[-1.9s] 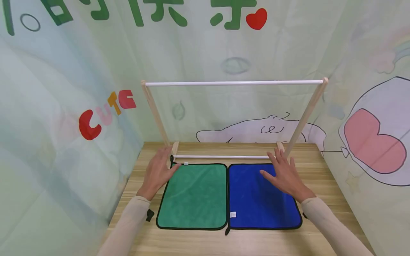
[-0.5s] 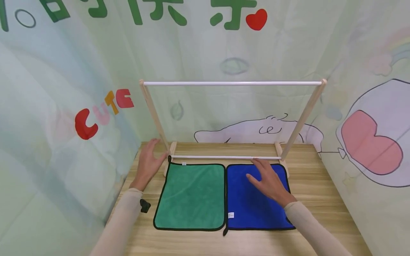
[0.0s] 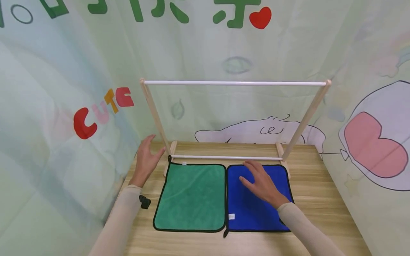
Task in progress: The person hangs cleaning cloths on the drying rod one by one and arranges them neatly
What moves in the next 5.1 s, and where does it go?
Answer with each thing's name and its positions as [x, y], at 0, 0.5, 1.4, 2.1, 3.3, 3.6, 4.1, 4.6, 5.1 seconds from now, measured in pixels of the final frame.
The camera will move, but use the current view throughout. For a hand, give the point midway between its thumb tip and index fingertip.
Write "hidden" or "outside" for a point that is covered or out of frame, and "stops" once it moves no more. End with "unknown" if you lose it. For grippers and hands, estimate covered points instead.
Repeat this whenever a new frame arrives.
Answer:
left hand: [153, 141] [152, 136] [152, 128] [153, 123] stops
right hand: [234, 170] [227, 173] [210, 182] [200, 188] [197, 186] [197, 188] [197, 186] [196, 181] [196, 177]

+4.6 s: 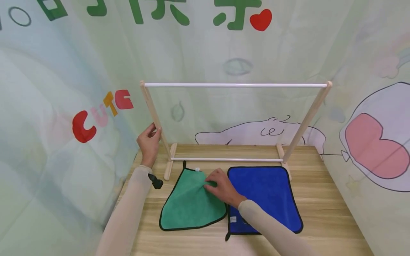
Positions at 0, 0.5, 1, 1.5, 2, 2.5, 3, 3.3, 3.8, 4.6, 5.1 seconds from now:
green cleaning cloth: [193, 201] [197, 199] [200, 195] [204, 189] [205, 185] [204, 179] [202, 172] [203, 168] [204, 161] [205, 146] [200, 136]
right hand: [197, 183] [197, 180] [200, 175] [201, 171] [200, 165] [200, 158] [198, 151] [199, 146] [201, 138] [199, 122] [194, 110]

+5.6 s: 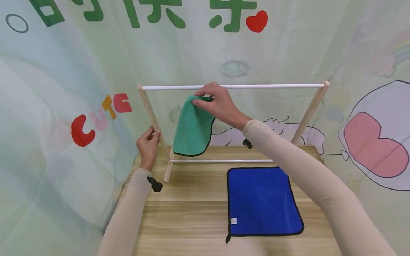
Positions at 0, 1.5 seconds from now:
green cleaning cloth: [194, 127] [187, 92]
right hand: [186, 100] [176, 62]

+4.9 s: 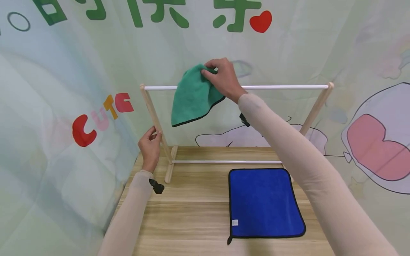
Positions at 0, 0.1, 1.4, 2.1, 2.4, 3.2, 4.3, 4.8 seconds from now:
green cleaning cloth: [195, 95] [195, 95] [194, 96] [193, 94] [195, 93] [188, 88] [180, 81] [179, 80]
left hand: [153, 128] [153, 128] [178, 130] [166, 117] [166, 114] [148, 92] [130, 80] [120, 70]
right hand: [195, 71] [195, 71] [195, 72] [195, 72] [195, 73] [203, 72] [205, 64] [204, 60]

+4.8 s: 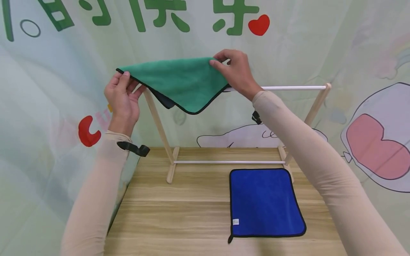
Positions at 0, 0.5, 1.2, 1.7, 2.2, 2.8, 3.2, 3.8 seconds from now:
green cleaning cloth: [181, 82] [180, 91] [181, 92] [182, 94] [183, 95] [190, 97] [204, 102] [197, 104]
left hand: [125, 72] [129, 75] [129, 77] [132, 78] [133, 77] [132, 87] [161, 112] [144, 90]
right hand: [204, 63] [206, 78] [216, 83] [222, 90] [213, 100] [221, 85] [222, 84] [220, 71]

